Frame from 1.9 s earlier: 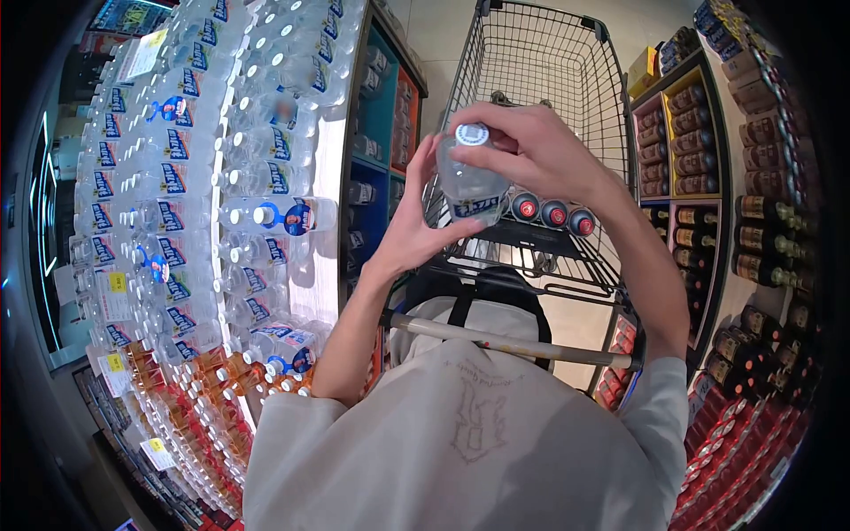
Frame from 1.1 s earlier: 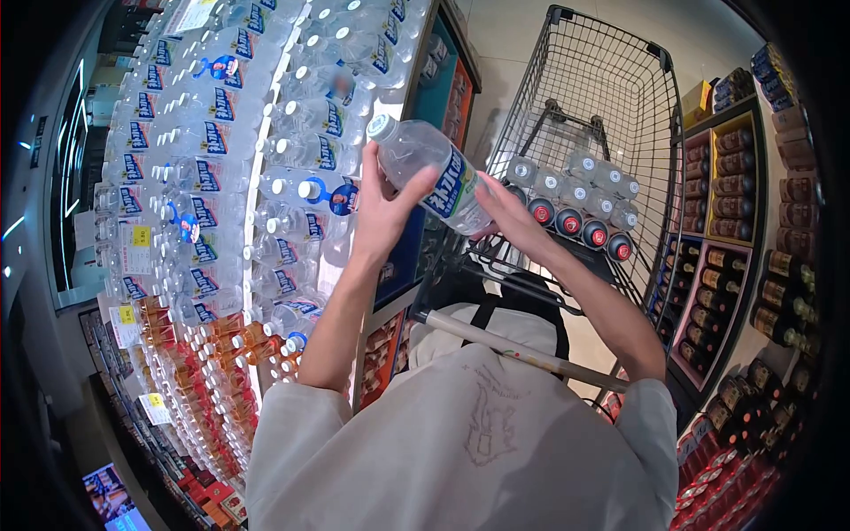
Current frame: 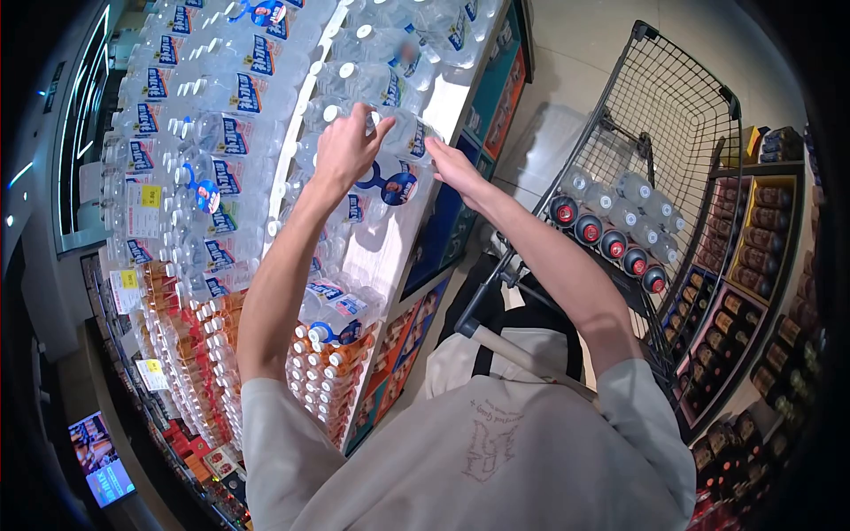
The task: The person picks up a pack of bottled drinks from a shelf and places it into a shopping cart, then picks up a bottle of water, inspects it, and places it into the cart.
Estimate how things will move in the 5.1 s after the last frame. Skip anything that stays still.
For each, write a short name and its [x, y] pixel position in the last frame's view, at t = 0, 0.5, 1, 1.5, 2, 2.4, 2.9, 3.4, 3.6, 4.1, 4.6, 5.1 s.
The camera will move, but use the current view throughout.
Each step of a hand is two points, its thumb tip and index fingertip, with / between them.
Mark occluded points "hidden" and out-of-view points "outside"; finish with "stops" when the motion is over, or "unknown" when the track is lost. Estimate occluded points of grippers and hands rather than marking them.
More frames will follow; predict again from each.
clear drink bottle with blue-green label: [634, 187] [634, 187] [637, 188] [643, 183] [683, 208] [615, 218] [547, 258] [515, 238] [514, 225] [457, 97] [419, 93] [418, 95]
left hand: [396, 121]/[370, 113] [437, 141]/[425, 105] [569, 314]/[572, 303] [571, 308]/[569, 300] [617, 285]/[619, 217] [636, 263]/[605, 167] [551, 315]/[552, 183] [461, 202]/[482, 179] [455, 199]/[464, 164] [430, 73]/[400, 58] [411, 72]/[381, 64] [408, 77]/[386, 52]
right hand: [426, 138]/[428, 137] [493, 128]/[477, 131] [640, 183]/[651, 191] [649, 182]/[662, 181] [690, 205]/[707, 201] [709, 171]/[684, 176] [597, 244]/[562, 253] [555, 274]/[578, 232] [554, 260]/[573, 210] [503, 110]/[508, 102] [430, 135]/[448, 109] [443, 140]/[456, 113]

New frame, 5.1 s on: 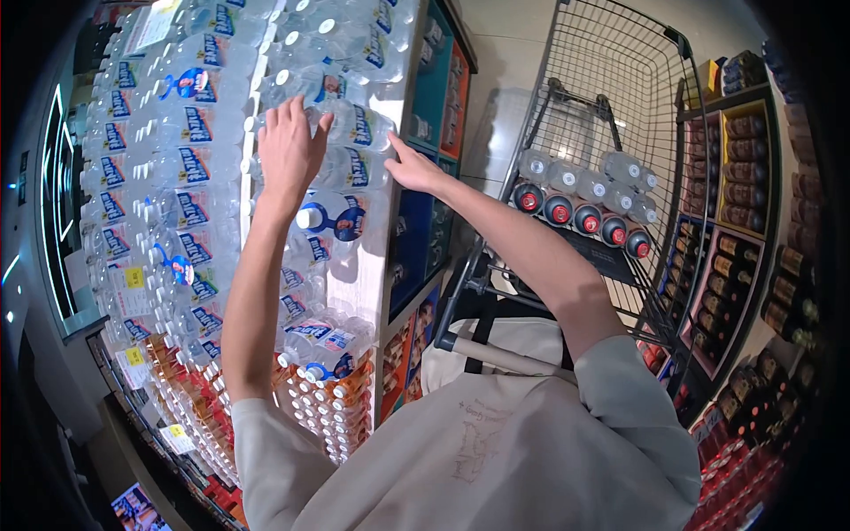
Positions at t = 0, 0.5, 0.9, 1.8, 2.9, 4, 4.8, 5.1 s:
clear drink bottle with blue-green label: [620, 166] [620, 166] [621, 163] [623, 221] [365, 76] [357, 83] [350, 79] [350, 79]
left hand: [329, 115]/[302, 96] [574, 309]/[576, 300] [559, 318]/[561, 311] [616, 255]/[607, 147] [340, 59]/[310, 63] [350, 103]/[359, 75] [546, 324]/[549, 317] [540, 318]/[542, 311]
right hand: [385, 163]/[394, 131] [634, 137]/[638, 135] [621, 165]/[642, 165] [626, 194]/[644, 184] [402, 70]/[416, 83] [386, 134]/[388, 98] [552, 167]/[554, 156] [532, 171]/[536, 157]

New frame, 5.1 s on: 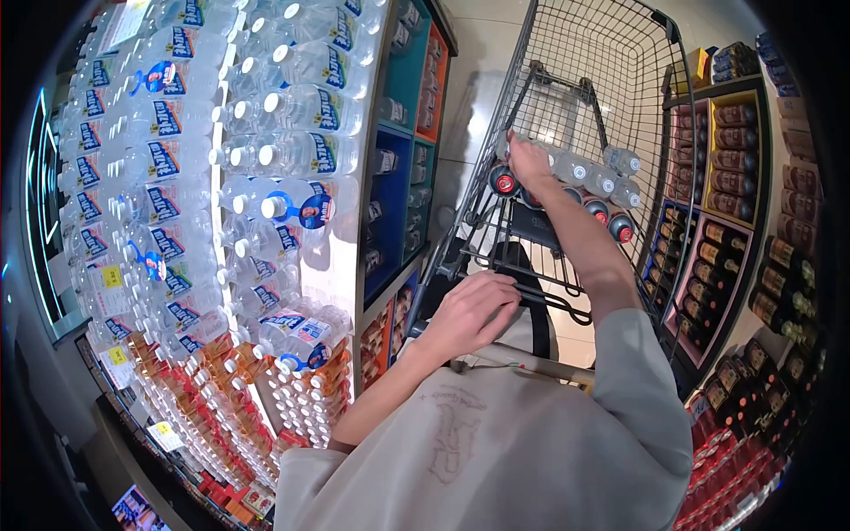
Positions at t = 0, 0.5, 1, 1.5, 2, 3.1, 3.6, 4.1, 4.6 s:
clear drink bottle with blue-pink label: [509, 143] [515, 147] [560, 183] [415, 300] [296, 300] [306, 269] [290, 258] [281, 242] [281, 242]
left hand: [512, 307]/[514, 299] [509, 307]/[514, 298] [499, 292]/[502, 264] [462, 330]/[411, 237] [325, 321]/[308, 302] [318, 284]/[294, 286] [301, 278]/[296, 267] [312, 279]/[313, 276] [399, 316]/[401, 306]
right hand: [509, 153]/[513, 138] [522, 151]/[528, 136] [591, 185]/[601, 156] [402, 323]/[386, 279] [335, 317]/[326, 282] [317, 290]/[330, 258] [296, 291]/[318, 264] [303, 304]/[316, 271] [508, 222]/[500, 217]

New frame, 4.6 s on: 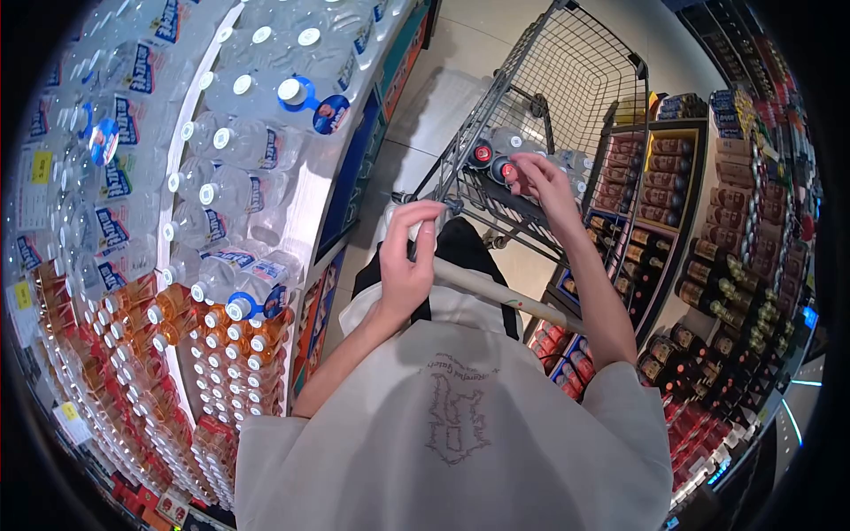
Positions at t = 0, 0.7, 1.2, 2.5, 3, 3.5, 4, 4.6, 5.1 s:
clear drink bottle with blue-pink label: [506, 141] [508, 139] [546, 125] [285, 245] [278, 248] [274, 235] [244, 242] [230, 228] [230, 228]
left hand: [429, 224]/[435, 212] [472, 220]/[477, 211] [475, 221]/[481, 212] [316, 256]/[325, 244] [306, 257]/[312, 246] [298, 258]/[300, 247] [296, 276]/[303, 256] [298, 289]/[302, 273] [396, 251]/[410, 247]
right hand: [523, 162]/[510, 160] [505, 141]/[519, 132] [551, 124]/[562, 118] [260, 273]/[247, 248] [268, 280]/[251, 253] [292, 263]/[292, 247] [264, 256]/[266, 260] [266, 245]/[267, 225] [516, 234]/[509, 268]

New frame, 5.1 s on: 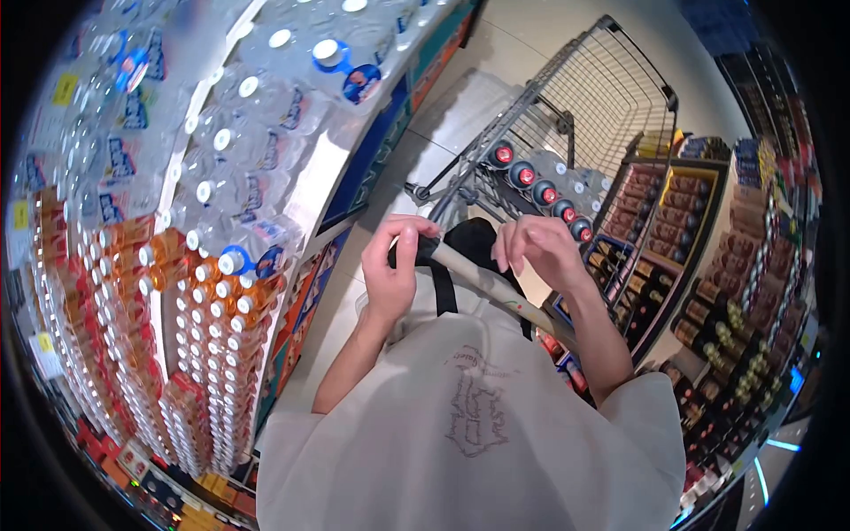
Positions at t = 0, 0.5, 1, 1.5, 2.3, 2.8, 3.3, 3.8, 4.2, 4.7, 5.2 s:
clear drink bottle with blue-pink label: [570, 167] [570, 167] [555, 160] [609, 154] [346, 160] [314, 125] stops
clear drink bottle with blue-pink label: [576, 183] [576, 183] [576, 183] [576, 183] [576, 183] [576, 183] [576, 183] [576, 183] [568, 178] [587, 169] [626, 148]
left hand: [404, 226]/[419, 225] [525, 244]/[524, 244] [517, 237]/[519, 237] [526, 238]/[525, 232] [362, 208]/[341, 174] [349, 162]/[321, 149] [353, 158]/[321, 146] [468, 214]/[477, 204] [545, 226]/[554, 220] [545, 221]/[550, 216] [515, 193]/[519, 160]
right hand: [531, 228]/[518, 262] [576, 174]/[579, 165] [556, 162]/[570, 161] [625, 147]/[637, 151] [332, 158]/[330, 122] [287, 121]/[286, 94] [386, 156]/[377, 140] [585, 182]/[586, 180] [567, 181]/[581, 181] [589, 170]/[602, 167] [635, 148]/[650, 132]

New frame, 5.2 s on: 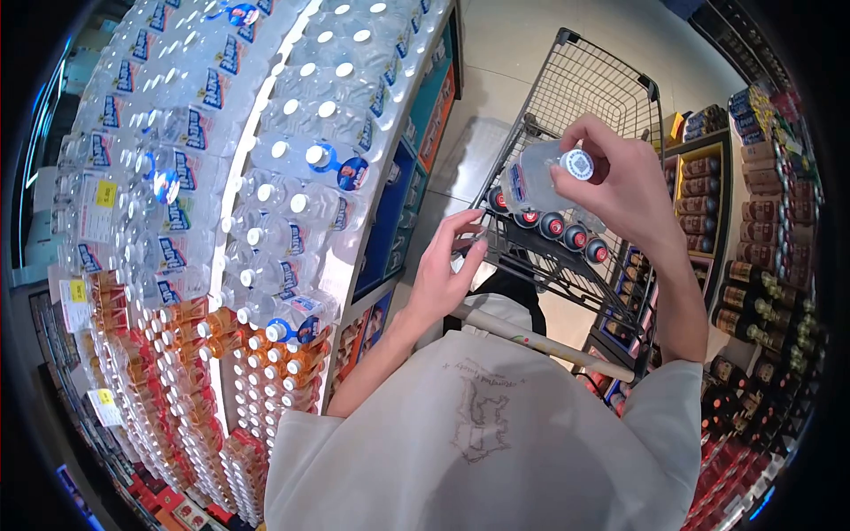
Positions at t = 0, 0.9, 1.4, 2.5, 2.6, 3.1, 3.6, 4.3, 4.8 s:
clear drink bottle with blue-pink label: [545, 179] [299, 286] [287, 289] [314, 244] [314, 245] [313, 245] [304, 253] hidden hidden
left hand: [482, 243]/[480, 213] [318, 291]/[339, 267] [323, 293]/[340, 277] [334, 261]/[334, 255] [337, 261]/[334, 256] [337, 257]/[335, 258] [375, 277]/[382, 266] [585, 279]/[587, 277] [576, 266]/[574, 265]
right hand: [560, 174]/[574, 151] [261, 294]/[268, 247] [274, 272]/[267, 253] [362, 253]/[366, 229] [349, 262]/[350, 231] [350, 241]/[356, 231] [527, 220]/[512, 217] [601, 228]/[610, 219] [594, 216]/[608, 213]

